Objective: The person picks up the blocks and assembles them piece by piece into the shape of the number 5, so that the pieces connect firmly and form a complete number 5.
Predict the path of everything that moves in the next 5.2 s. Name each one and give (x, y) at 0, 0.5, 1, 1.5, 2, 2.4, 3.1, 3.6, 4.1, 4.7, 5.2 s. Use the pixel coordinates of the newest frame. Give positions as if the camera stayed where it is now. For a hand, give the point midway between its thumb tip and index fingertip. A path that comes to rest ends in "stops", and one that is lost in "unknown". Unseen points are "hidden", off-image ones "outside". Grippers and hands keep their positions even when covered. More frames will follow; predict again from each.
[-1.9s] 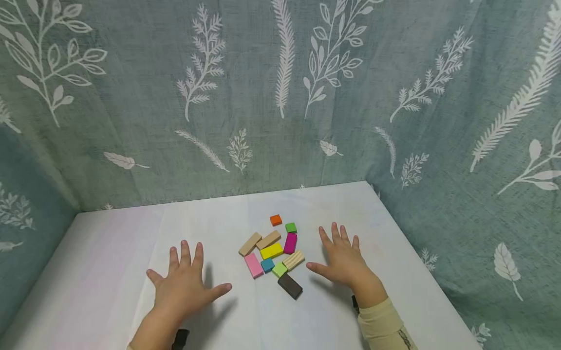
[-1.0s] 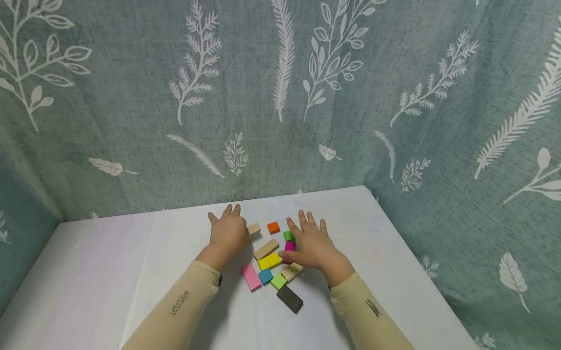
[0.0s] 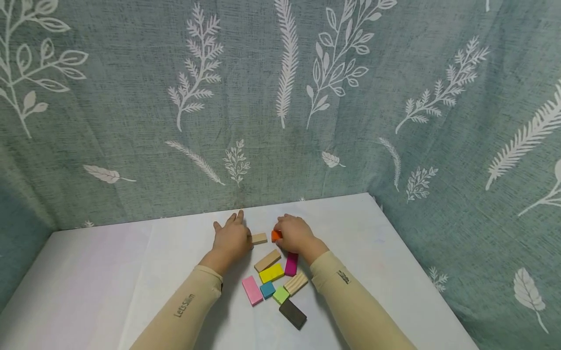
light pink block: (252, 291) (252, 291) (252, 291) (252, 291) (255, 290) (231, 258) (238, 246) stops
left hand: (245, 242) (245, 244) (246, 242) (239, 271) (245, 291) (222, 264) (229, 245) (229, 245) (230, 247) stops
right hand: (268, 236) (263, 237) (262, 237) (284, 250) (276, 263) (255, 248) (246, 247) unknown

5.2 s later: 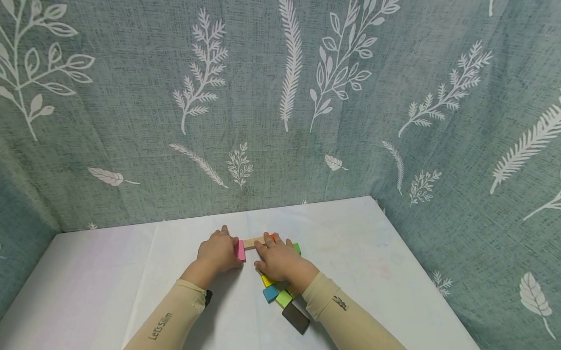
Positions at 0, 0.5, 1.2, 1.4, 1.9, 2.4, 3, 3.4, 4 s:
yellow block: (266, 281) (266, 281) (266, 281) (266, 281) (282, 278) (251, 271) (245, 277) stops
left hand: (233, 252) (234, 251) (265, 256) (271, 268) (271, 272) (242, 273) (237, 277) stops
right hand: (248, 252) (248, 251) (283, 243) (290, 246) unknown

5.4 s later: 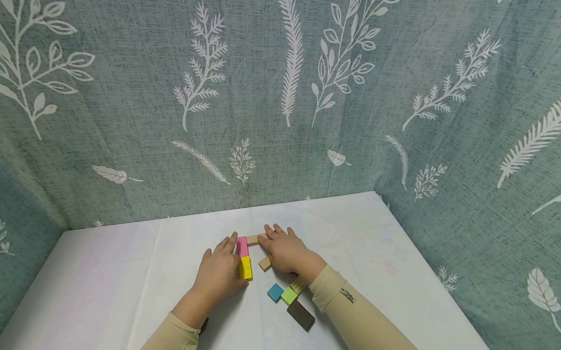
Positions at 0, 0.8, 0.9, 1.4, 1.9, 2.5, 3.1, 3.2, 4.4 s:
left hand: (235, 274) (237, 252) (237, 258) stops
right hand: (257, 244) (267, 258) (268, 259) (267, 262) (267, 267) (262, 270) stops

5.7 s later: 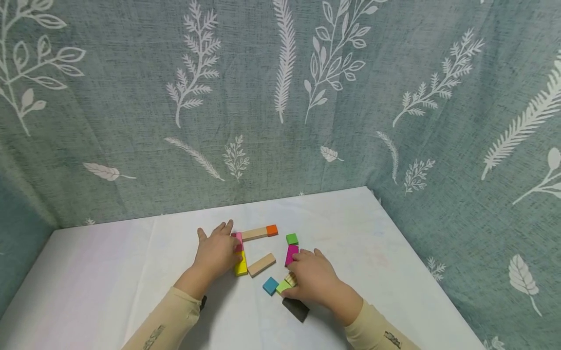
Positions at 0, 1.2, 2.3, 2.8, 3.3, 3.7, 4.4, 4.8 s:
green square block: (292, 239) (291, 239) (292, 245) (286, 254) (284, 255) (284, 254) (284, 257) (282, 259)
left hand: (234, 253) (242, 258) (239, 263) (239, 249) unknown
right hand: (278, 282) (285, 236) (290, 246) (276, 251) (280, 253) (280, 259) (276, 254) (275, 256)

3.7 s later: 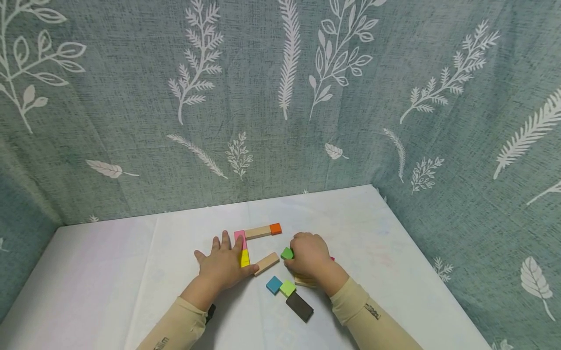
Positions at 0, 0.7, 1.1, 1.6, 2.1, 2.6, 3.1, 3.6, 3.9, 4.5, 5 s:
right hand: (284, 259) (280, 253) (278, 255) (278, 255) (298, 263) (305, 277) (303, 287) (301, 283) (296, 278) unknown

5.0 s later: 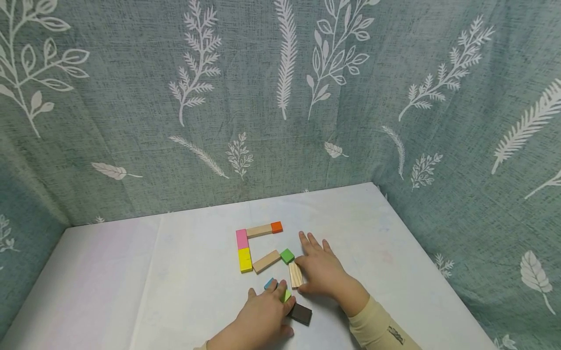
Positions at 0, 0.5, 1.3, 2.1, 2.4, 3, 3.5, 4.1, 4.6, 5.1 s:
lime green square block: (288, 295) (288, 295) (288, 295) (288, 295) (288, 295) (281, 294) hidden hidden hidden (267, 292)
left hand: (289, 315) (288, 315) (263, 274) (266, 278) (266, 278) (279, 309) (273, 308) (291, 307) stops
right hand: (289, 275) (289, 273) (292, 277) (293, 278) (295, 279) (295, 310) (298, 301) (283, 260) (285, 260) unknown

